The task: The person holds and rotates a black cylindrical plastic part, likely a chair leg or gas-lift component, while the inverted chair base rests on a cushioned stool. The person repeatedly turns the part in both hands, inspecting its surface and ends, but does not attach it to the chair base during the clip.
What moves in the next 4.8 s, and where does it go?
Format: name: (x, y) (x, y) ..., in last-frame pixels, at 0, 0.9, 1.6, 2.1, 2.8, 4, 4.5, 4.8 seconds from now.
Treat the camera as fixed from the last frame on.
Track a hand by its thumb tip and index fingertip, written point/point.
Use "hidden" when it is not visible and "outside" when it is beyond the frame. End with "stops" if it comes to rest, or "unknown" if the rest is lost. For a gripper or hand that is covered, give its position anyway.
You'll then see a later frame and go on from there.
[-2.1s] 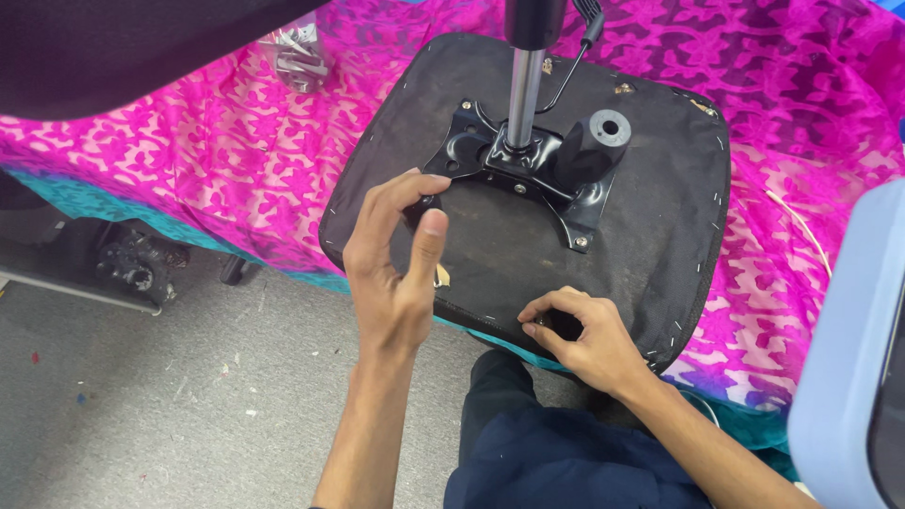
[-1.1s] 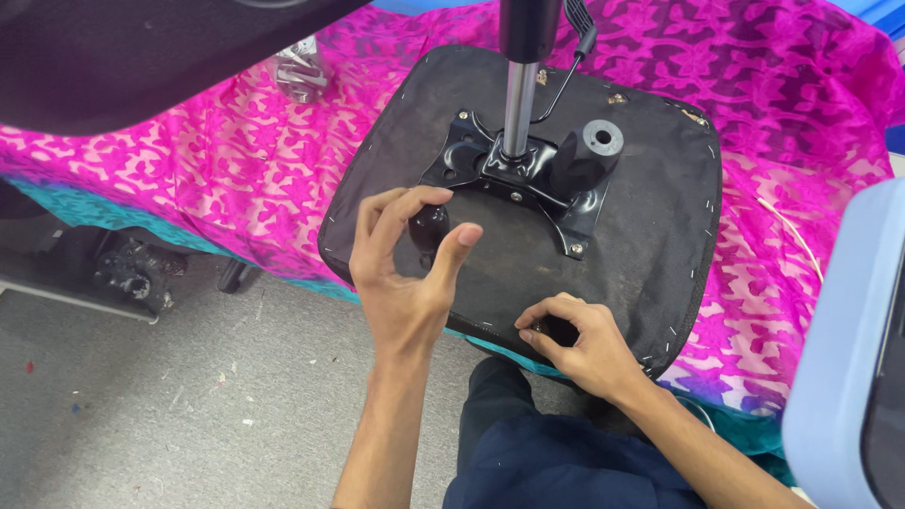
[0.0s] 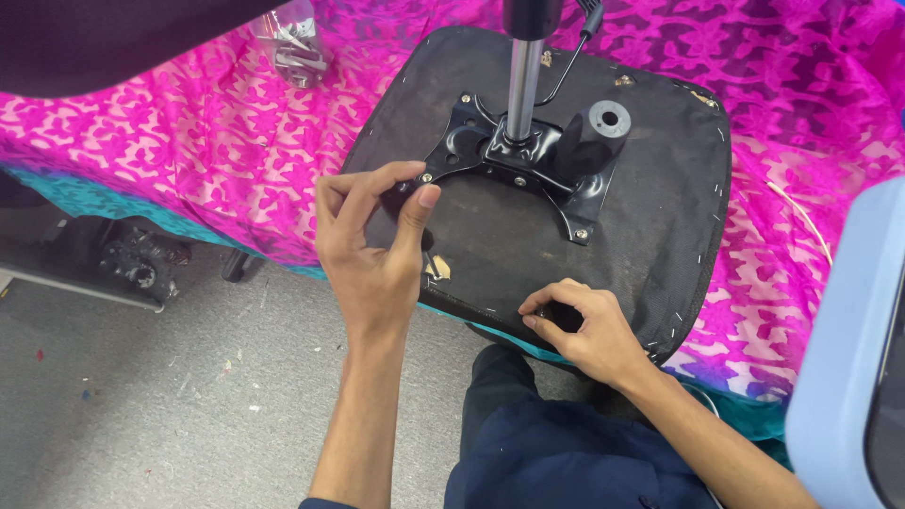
left hand: (437, 189)/(415, 170) (452, 184)/(435, 155) (451, 191)/(429, 165) (419, 191)/(414, 173) (402, 190)/(414, 172) (456, 209)/(418, 175) (427, 191)/(420, 164) (426, 182)/(406, 162)

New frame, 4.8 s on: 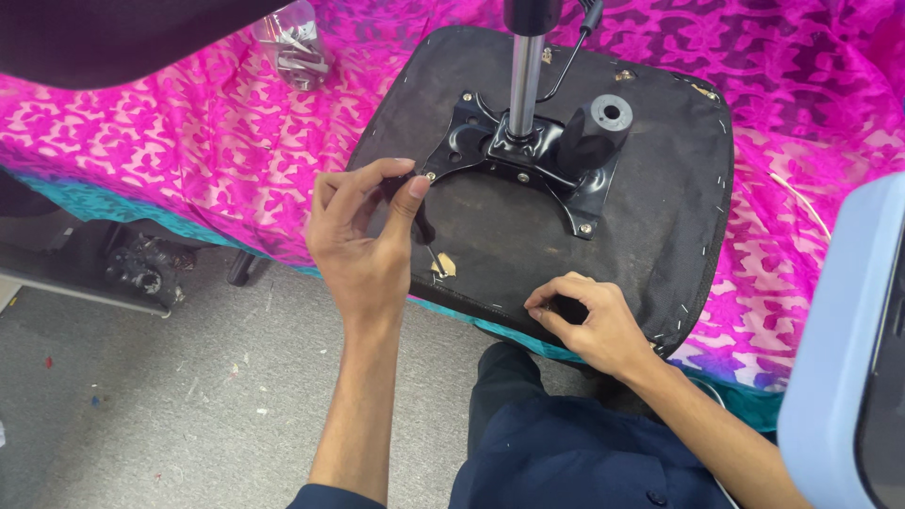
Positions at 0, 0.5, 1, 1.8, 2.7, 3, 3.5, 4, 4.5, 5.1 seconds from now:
black-handled screwdriver: (421, 225) (419, 212) (432, 223) (448, 216) (422, 213) (428, 213) (434, 220) (431, 219) (422, 227) (408, 235)
left hand: (426, 177)/(407, 159) (445, 195)/(420, 165) (431, 187)/(430, 156) (443, 182)/(462, 160) (459, 206)/(440, 184) (467, 199)/(441, 166) (439, 177)/(439, 145) (415, 181)/(431, 163) (432, 189)/(411, 161) (391, 203)/(391, 182)

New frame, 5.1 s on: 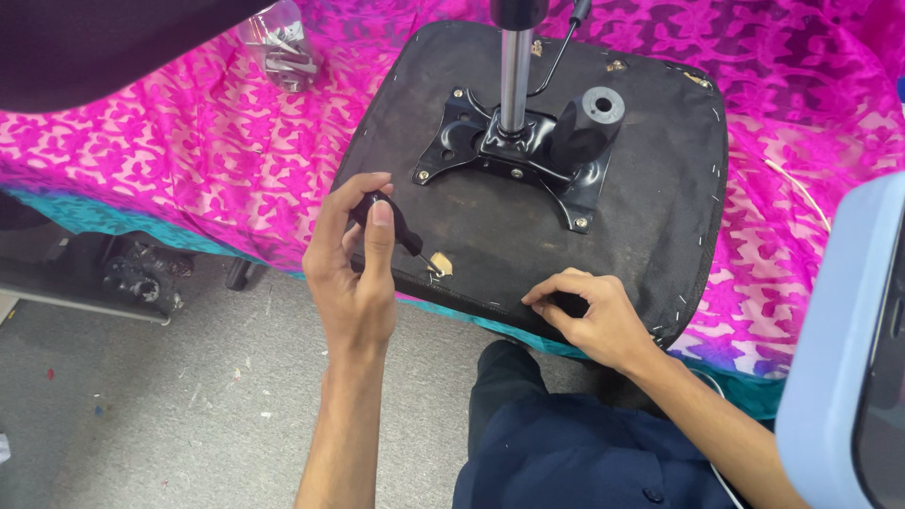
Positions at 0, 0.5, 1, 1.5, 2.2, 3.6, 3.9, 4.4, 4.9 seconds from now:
black-handled screwdriver: (403, 235) (401, 242) (395, 235) (410, 240) (410, 227) (396, 256) (393, 257) (450, 304) (505, 321)
left hand: (384, 204)/(385, 183) (394, 213)/(383, 197) (368, 211)/(369, 176) (389, 222)/(399, 194) (428, 200)/(407, 175) (362, 196)/(405, 259) (371, 191)/(370, 258) (393, 220)/(378, 273) (460, 227)/(441, 278)
right hand: (540, 309)/(528, 298) (540, 309)/(530, 299) (541, 308)/(531, 298) (540, 311)/(530, 300) (539, 310)/(529, 300) (537, 311)/(526, 300) (537, 312)/(527, 302) (540, 300)/(531, 288) (560, 277)/(538, 264)

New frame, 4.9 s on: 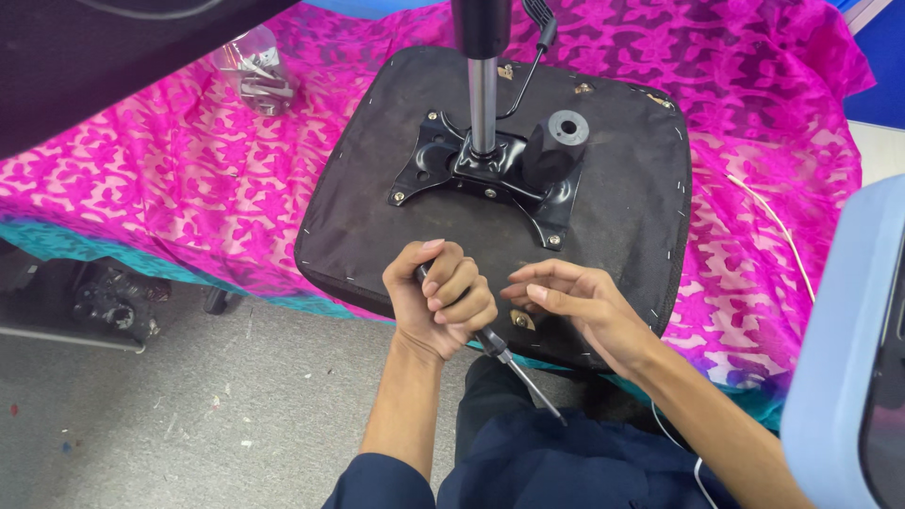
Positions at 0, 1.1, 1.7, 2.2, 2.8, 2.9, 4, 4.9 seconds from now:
black-handled screwdriver: (482, 334) (564, 240) (576, 239) (591, 235) (672, 257) (682, 263) (703, 291) (705, 295)
left hand: (436, 242)/(419, 293) (565, 283)/(507, 287) (555, 222)/(560, 224) (611, 248)/(588, 219) (687, 291)/(672, 236) (699, 299)/(686, 241) (714, 327)/(709, 262) (718, 328)/(710, 268)
right hand: (536, 290)/(515, 277) (561, 277)/(566, 293) (589, 235)/(549, 282) (594, 276)/(571, 262) (649, 301)/(633, 272) (657, 303)/(646, 280) (681, 327)/(658, 299) (679, 329)/(659, 308)

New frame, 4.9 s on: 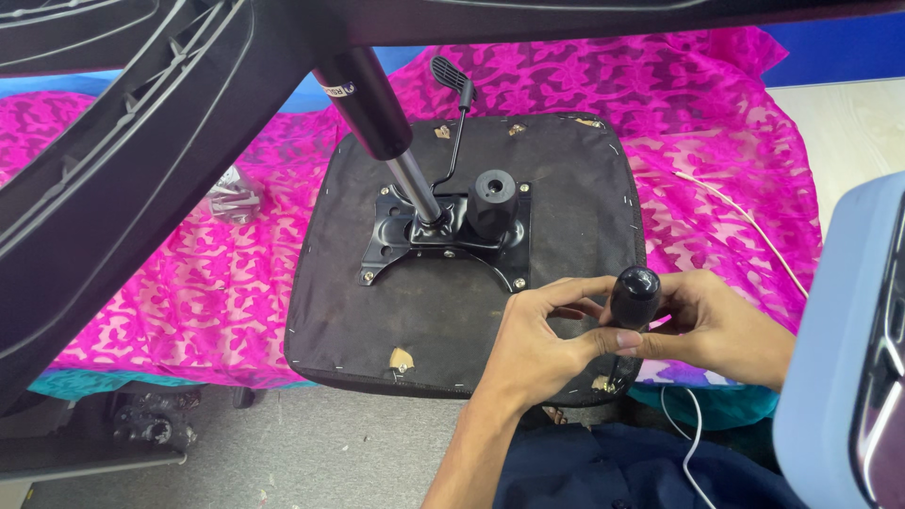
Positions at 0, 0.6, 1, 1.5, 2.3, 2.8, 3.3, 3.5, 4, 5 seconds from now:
left hand: (640, 346)/(626, 286) (636, 344)/(625, 284) (654, 348)/(634, 274) (686, 346)/(656, 298) (677, 348)/(658, 284) (676, 339)/(658, 287) (659, 324)/(654, 281) (653, 315)/(659, 267) (697, 341)/(672, 290) (706, 330)/(690, 279)
right hand: (621, 346)/(603, 328) (624, 347)/(601, 319) (627, 349)/(622, 320) (633, 371)/(614, 328) (635, 366)/(619, 325) (636, 356)/(618, 325) (613, 339)/(615, 323) (626, 344)/(620, 320) (645, 349)/(635, 296) (622, 339)/(648, 301)

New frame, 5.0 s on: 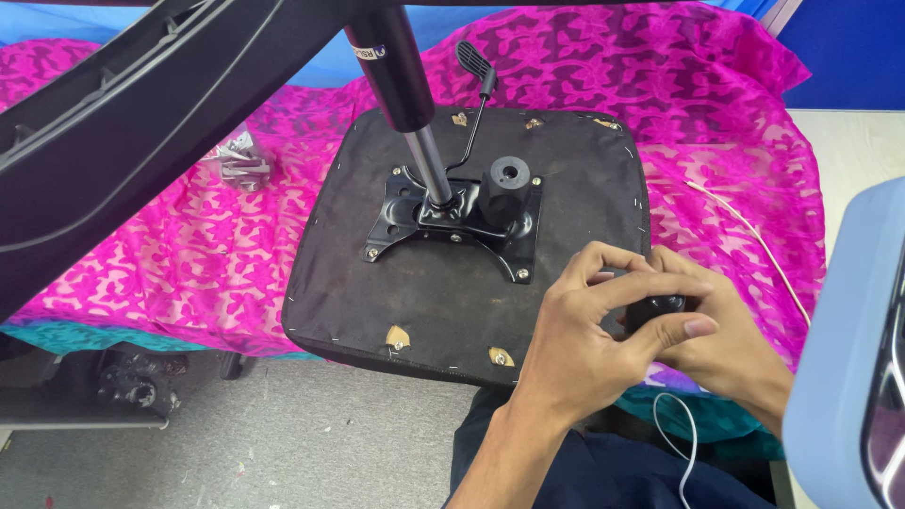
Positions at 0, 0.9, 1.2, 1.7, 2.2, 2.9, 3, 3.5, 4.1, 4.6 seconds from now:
black-handled screwdriver: (652, 310) (664, 306) (645, 302) (653, 310) (649, 308) (640, 296) (638, 296) (644, 299) (634, 294) (632, 283)
left hand: (711, 327)/(700, 276) (698, 322)/(690, 286) (676, 313)/(676, 282) (707, 325)/(683, 275) (703, 326)/(681, 292) (667, 298)/(667, 277) (663, 302)/(669, 275) (690, 318)/(680, 276) (676, 313)/(674, 271) (662, 299)/(658, 256)
right hand: (621, 337)/(651, 302) (630, 348)/(632, 301) (655, 349)/(630, 302) (645, 359)/(633, 312) (638, 342)/(629, 297) (627, 354)/(614, 295) (626, 352)/(611, 290) (623, 333)/(628, 289) (632, 329)/(629, 285) (629, 342)/(615, 268)

